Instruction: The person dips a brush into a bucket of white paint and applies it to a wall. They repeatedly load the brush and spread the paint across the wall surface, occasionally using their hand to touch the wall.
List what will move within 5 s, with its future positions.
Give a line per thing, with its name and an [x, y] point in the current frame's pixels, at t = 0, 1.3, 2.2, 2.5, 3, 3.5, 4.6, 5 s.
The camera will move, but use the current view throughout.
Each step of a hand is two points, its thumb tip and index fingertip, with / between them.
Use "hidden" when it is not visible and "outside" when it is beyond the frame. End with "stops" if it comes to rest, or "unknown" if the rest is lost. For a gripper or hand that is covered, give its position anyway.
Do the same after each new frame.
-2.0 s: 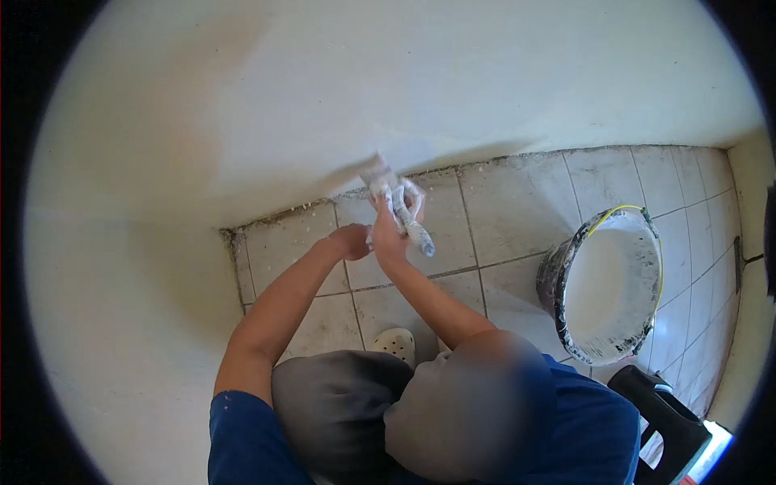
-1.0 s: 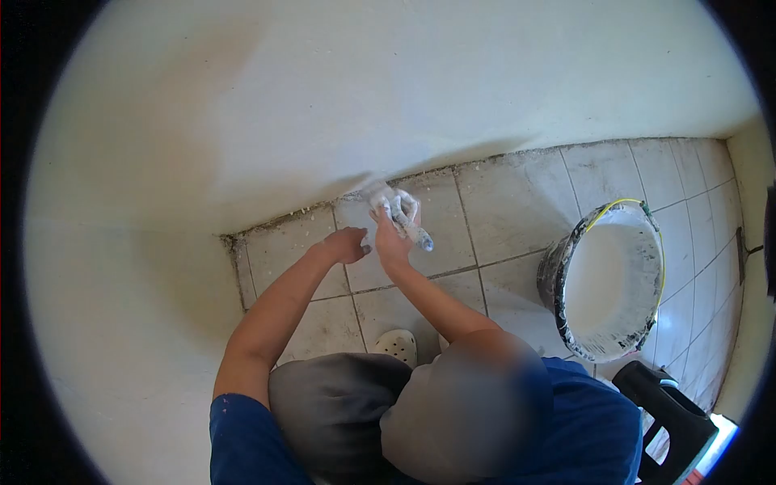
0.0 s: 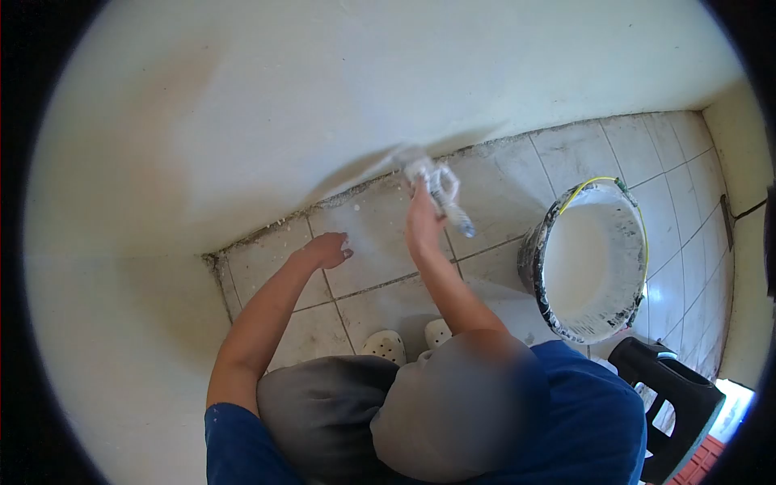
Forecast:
paint-covered paintbrush: [434, 188] [484, 148] [590, 242] [629, 283] [600, 260] [631, 257] [372, 213] [367, 213]
left hand: [351, 252]/[344, 243] [375, 245]/[370, 233] [433, 226]/[434, 212] [537, 266]/[552, 253] [522, 283]/[542, 276] [504, 264]/[513, 255] [328, 260]/[320, 254] [332, 260]/[327, 251]
right hand: [419, 177]/[435, 170] [476, 126]/[495, 121] [588, 243]/[604, 219] [615, 278]/[622, 261] [586, 263]/[586, 246] [637, 259]/[635, 243] [361, 205]/[375, 197] [357, 202]/[370, 197]

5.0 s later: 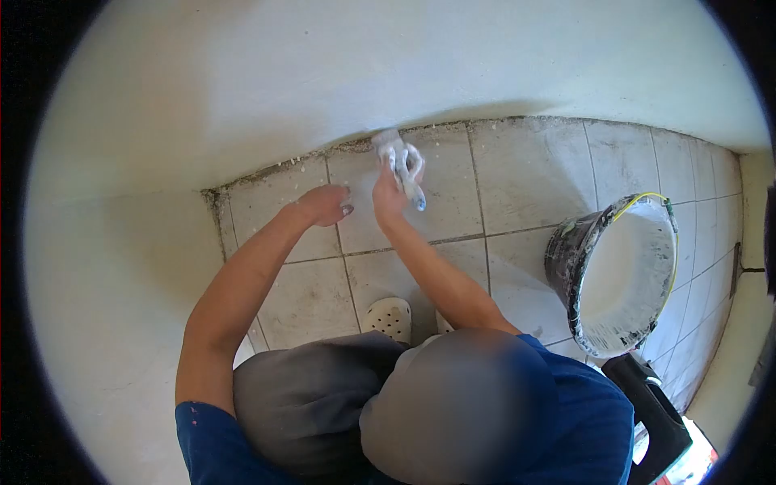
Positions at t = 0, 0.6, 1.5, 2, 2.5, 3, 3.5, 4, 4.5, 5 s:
paint-covered paintbrush: [400, 166] [417, 168] [451, 152] [464, 141] [488, 157] [484, 158] [510, 139] [541, 179] [539, 221] [660, 285]
left hand: [350, 212]/[345, 200] [348, 209]/[342, 199] [360, 206]/[353, 198] [366, 204]/[360, 195] [366, 205]/[359, 196] [358, 208]/[352, 199] [366, 203]/[362, 193] [387, 198]/[382, 185] [388, 198]/[385, 184] [419, 206]/[417, 190]
right hand: [391, 152]/[407, 148] [406, 154]/[422, 151] [441, 138]/[453, 135] [451, 132]/[465, 126] [480, 141]/[496, 136] [474, 140]/[489, 139] [501, 120]/[516, 121] [537, 163]/[551, 160] [546, 232]/[556, 206] [647, 274]/[667, 257]

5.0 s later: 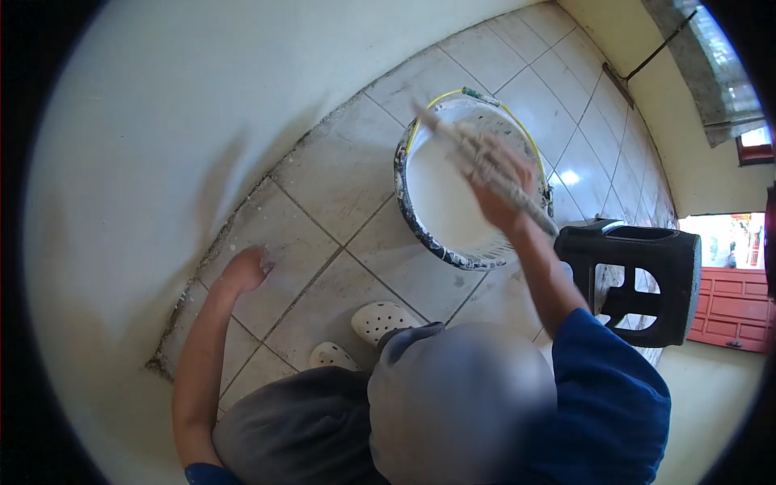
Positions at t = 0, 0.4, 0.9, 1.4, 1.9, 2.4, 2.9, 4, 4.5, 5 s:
paint-covered paintbrush: [483, 165] [465, 212] [481, 173] [466, 186] [498, 157] [292, 205] [285, 163] [281, 198] [258, 219] [250, 254]
left hand: [271, 266]/[265, 255] [264, 271]/[258, 262] [269, 272]/[263, 261] [268, 273]/[261, 263] [267, 274]/[260, 265] [254, 280]/[248, 275] [248, 285]/[239, 278] [250, 286]/[243, 278] [246, 303]/[239, 293] [227, 319]/[219, 318]
right hand: [462, 167]/[464, 137] [466, 220]/[448, 202] [475, 181]/[467, 162] [459, 193]/[454, 176] [511, 153]/[496, 145] [279, 202]/[292, 187] [268, 161]/[284, 141] [265, 191]/[278, 176] [241, 219]/[252, 205] [238, 257]/[243, 242]

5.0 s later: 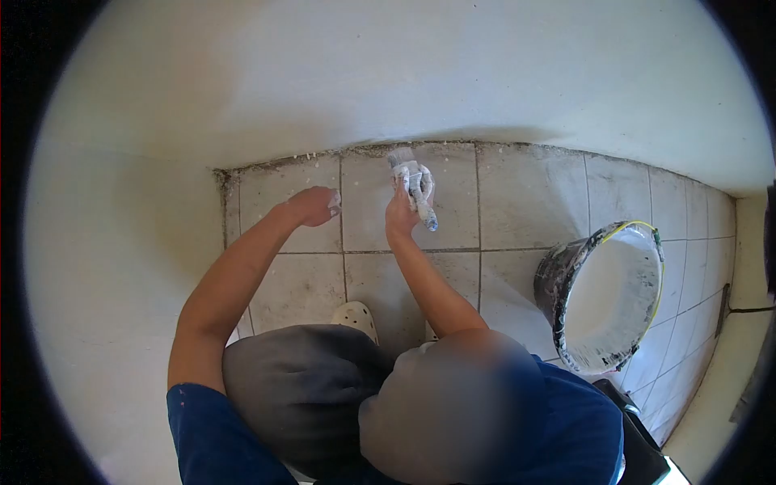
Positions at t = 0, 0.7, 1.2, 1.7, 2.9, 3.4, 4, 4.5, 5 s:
paint-covered paintbrush: [413, 186] [383, 136] [445, 193] [620, 227] [621, 366] [618, 359] [617, 349] [624, 320] [612, 271]
black paint bucket with yellow handle: [604, 297] [604, 297] [604, 297] [604, 297] [610, 301] [608, 296] [610, 286] [607, 281] [603, 276]
left hand: [339, 211]/[331, 203] [334, 221]/[331, 212] [371, 209]/[367, 197] [379, 219]/[375, 207] [586, 270]/[582, 263] [578, 262]/[574, 254] [583, 251]/[575, 231] [580, 251]/[579, 225] [541, 241]/[537, 231]
right hand: [401, 178]/[416, 172] [369, 120]/[393, 105] [432, 182]/[447, 173] [620, 226]/[641, 191] [620, 354]/[634, 358] [617, 347]/[631, 351] [618, 337]/[631, 339] [616, 309]/[623, 309] [598, 269]/[611, 254]

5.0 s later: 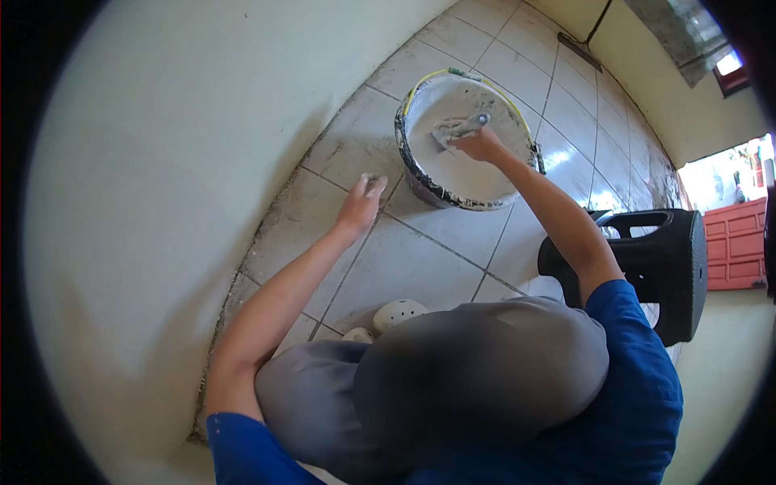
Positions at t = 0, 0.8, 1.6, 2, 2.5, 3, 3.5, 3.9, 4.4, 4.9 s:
paint-covered paintbrush: [460, 130] [444, 111] [282, 206] [279, 199] [275, 190] [281, 183] [268, 191] [284, 286] [266, 292] [242, 293]
left hand: [383, 177]/[378, 180] [300, 243]/[298, 241] [273, 271]/[270, 269] [276, 268]/[274, 266] [277, 278]/[273, 275] [281, 283]/[276, 278] [286, 290]/[282, 286] [280, 333]/[277, 333] [267, 367]/[262, 368] [270, 364]/[264, 364]
right hand: [450, 143]/[444, 124] [451, 109]/[444, 97] [272, 204]/[280, 189] [263, 197]/[269, 183] [263, 189]/[270, 171] [271, 188]/[280, 169] [259, 192]/[261, 183] [269, 287]/[273, 275] [251, 295]/[255, 282] [235, 298]/[238, 283]

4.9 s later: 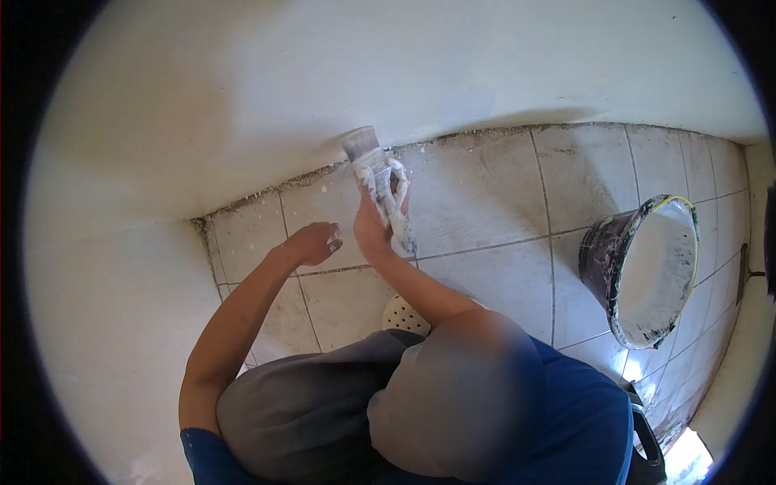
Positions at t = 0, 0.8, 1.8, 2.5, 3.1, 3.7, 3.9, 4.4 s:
paint-covered paintbrush: [381, 186] [410, 176] [442, 193] [486, 170] [683, 314] [666, 298] [663, 304] [657, 253]
left hand: [340, 245]/[334, 237] [352, 239]/[346, 231] [369, 226]/[363, 218] [381, 231]/[378, 222] [577, 263]/[584, 254] [623, 297]/[632, 261] [637, 267]/[623, 245] [541, 210]/[537, 205]
right hand: [371, 184]/[386, 172] [393, 169]/[420, 159] [427, 180]/[450, 172] [469, 162]/[499, 148] [672, 309]/[686, 295] [659, 293]/[665, 279] [666, 309]/[667, 293] [659, 265]/[661, 244]

